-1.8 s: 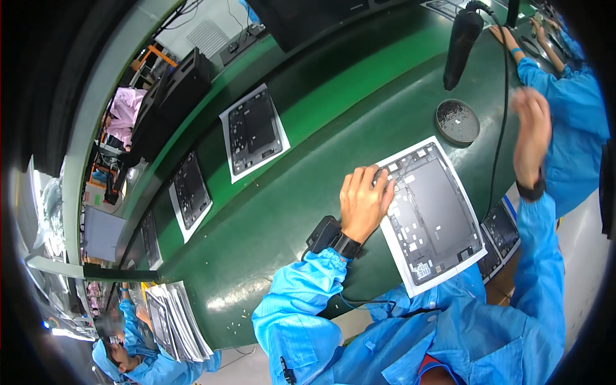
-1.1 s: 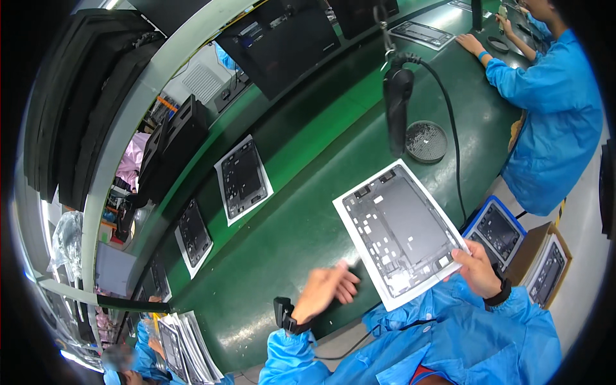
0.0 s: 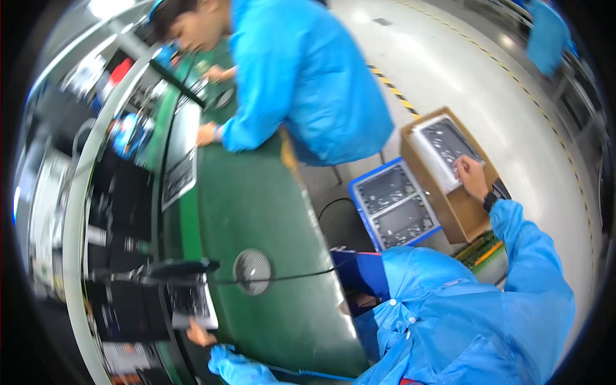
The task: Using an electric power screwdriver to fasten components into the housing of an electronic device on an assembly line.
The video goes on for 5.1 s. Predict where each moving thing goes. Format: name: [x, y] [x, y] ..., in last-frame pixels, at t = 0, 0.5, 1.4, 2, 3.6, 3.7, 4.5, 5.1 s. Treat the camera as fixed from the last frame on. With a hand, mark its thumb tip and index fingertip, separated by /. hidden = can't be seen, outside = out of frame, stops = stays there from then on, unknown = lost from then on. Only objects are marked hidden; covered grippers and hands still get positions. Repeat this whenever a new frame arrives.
dark tablet housing on white sheet: [190, 298] [195, 325] stops
dark tablet housing on white sheet: [179, 179] [179, 179] [179, 179] [179, 179] [179, 179] [179, 179] [186, 196] [179, 211]
dark tablet housing on white sheet: [450, 146] [449, 151] [450, 150] [437, 122] stops
left hand: [190, 313]/[193, 320] [326, 321]/[326, 317] [361, 270]/[362, 263] [306, 321]/[307, 316] [282, 328]/[280, 328] [282, 328]/[280, 328] [284, 321]/[282, 323] [275, 312]/[274, 312]
right hand: [457, 162]/[455, 167] [471, 172]/[468, 177] [476, 162]/[475, 167] [347, 208]/[354, 210] [232, 216]/[230, 214] [231, 217]/[229, 214] [205, 201]/[199, 193] [192, 207]/[187, 202]

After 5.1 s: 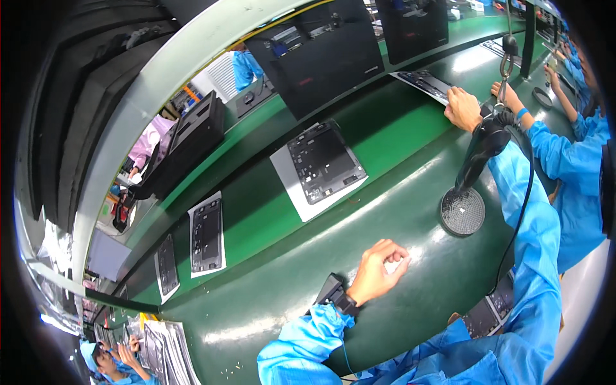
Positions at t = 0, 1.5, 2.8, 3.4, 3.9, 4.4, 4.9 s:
dark tablet housing on white sheet: [426, 86] [415, 276] [439, 269] stops
black electric screwdriver: [481, 154] [481, 154] [481, 154] [507, 153] [500, 159] [495, 161] [494, 163]
left hand: [408, 257]/[405, 255] [387, 315]/[382, 306] [412, 240]/[407, 224] [414, 239]/[414, 228] stops
right hand: [451, 106]/[453, 98] [471, 264]/[474, 263] [476, 236]/[482, 230] [497, 148]/[494, 142] [487, 161]/[481, 161] [485, 166]/[480, 160] [488, 162]/[483, 160]

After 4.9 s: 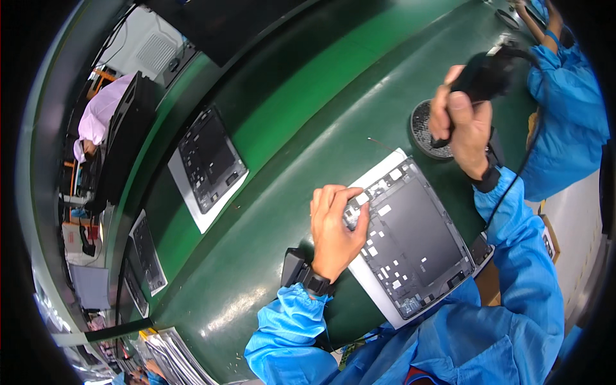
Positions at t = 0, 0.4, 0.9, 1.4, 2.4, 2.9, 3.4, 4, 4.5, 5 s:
black electric screwdriver: [469, 89] [386, 153] [374, 159] [378, 165] [369, 181] [370, 182] [516, 96] [519, 101] [509, 102] [461, 187]
left hand: [363, 206]/[359, 192] [367, 201]/[358, 190] [369, 200]/[360, 189] [370, 200]/[363, 188] [371, 198]/[365, 187] [371, 198]/[366, 187] [369, 206]/[374, 189] [372, 205]/[377, 189] [372, 204]/[377, 190] [367, 199]/[355, 185]
right hand: [453, 87]/[444, 85] [371, 157]/[364, 127] [367, 159]/[361, 132] [359, 159]/[360, 154] [362, 173]/[363, 140] [358, 172]/[362, 141] [499, 73]/[482, 73] [486, 89]/[474, 81] [479, 92]/[467, 83] [439, 140]/[415, 105]

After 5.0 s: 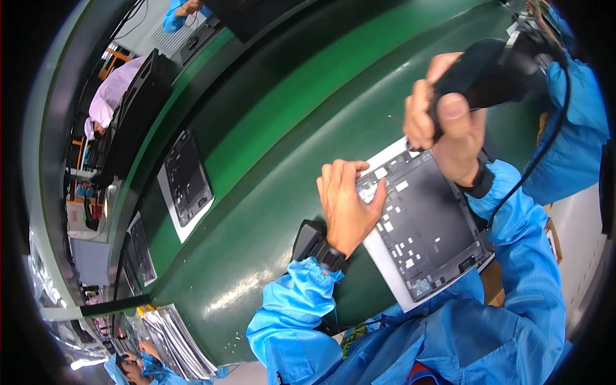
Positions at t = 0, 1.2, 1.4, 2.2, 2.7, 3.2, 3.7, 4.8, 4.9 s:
dark tablet housing on white sheet: [424, 221] [412, 234] [412, 235] [414, 235] [421, 235] [423, 228] [424, 232] [277, 84] [277, 84]
black electric screwdriver: [472, 85] [385, 128] [386, 128] [381, 125] [379, 123] [492, 46] stops
left hand: [378, 183]/[368, 167] [384, 180]/[368, 172] [383, 180]/[369, 172] [384, 180]/[370, 170] [385, 179]/[368, 171] [379, 199]/[373, 176] [374, 200]/[370, 179] [302, 195]/[287, 187] [310, 192]/[291, 185]
right hand: [449, 90]/[427, 74] [359, 149]/[358, 122] [355, 147]/[361, 144] unknown

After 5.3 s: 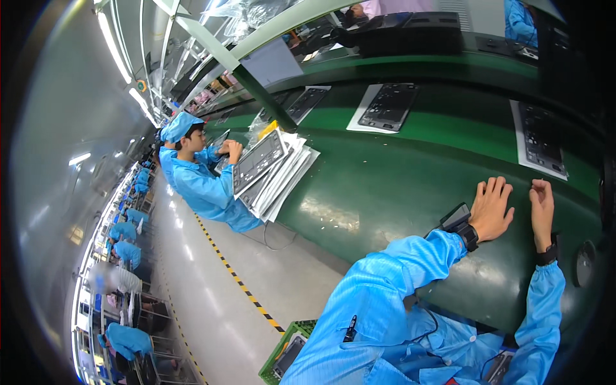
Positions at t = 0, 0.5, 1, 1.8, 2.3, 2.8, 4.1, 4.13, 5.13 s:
left hand: [509, 210]/[507, 189] [517, 224]/[520, 198] [529, 242]/[535, 216] [456, 360]/[463, 353] [517, 271]/[519, 264] [526, 227]/[523, 220] [519, 227]/[523, 215] [520, 228]/[524, 215] [523, 231]/[527, 219]

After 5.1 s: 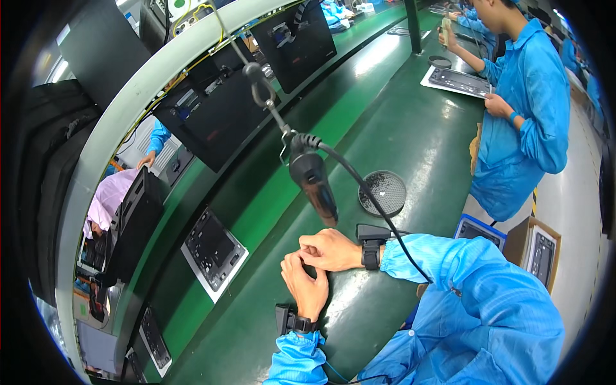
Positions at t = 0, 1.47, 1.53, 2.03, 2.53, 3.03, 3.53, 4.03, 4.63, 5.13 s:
dark tablet housing on white sheet: [459, 82] [459, 82] [459, 82] [459, 82] [459, 82] [459, 82] [459, 82] [459, 82] [350, 85] [339, 92]
right hand: [301, 257]/[312, 251] [306, 249]/[315, 246] [307, 249]/[315, 246] [308, 250]/[317, 246] [311, 247]/[319, 244] [312, 246]/[320, 242] [312, 246]/[320, 243] [346, 266]/[338, 256] [365, 103]/[367, 96] [343, 109]/[343, 104]

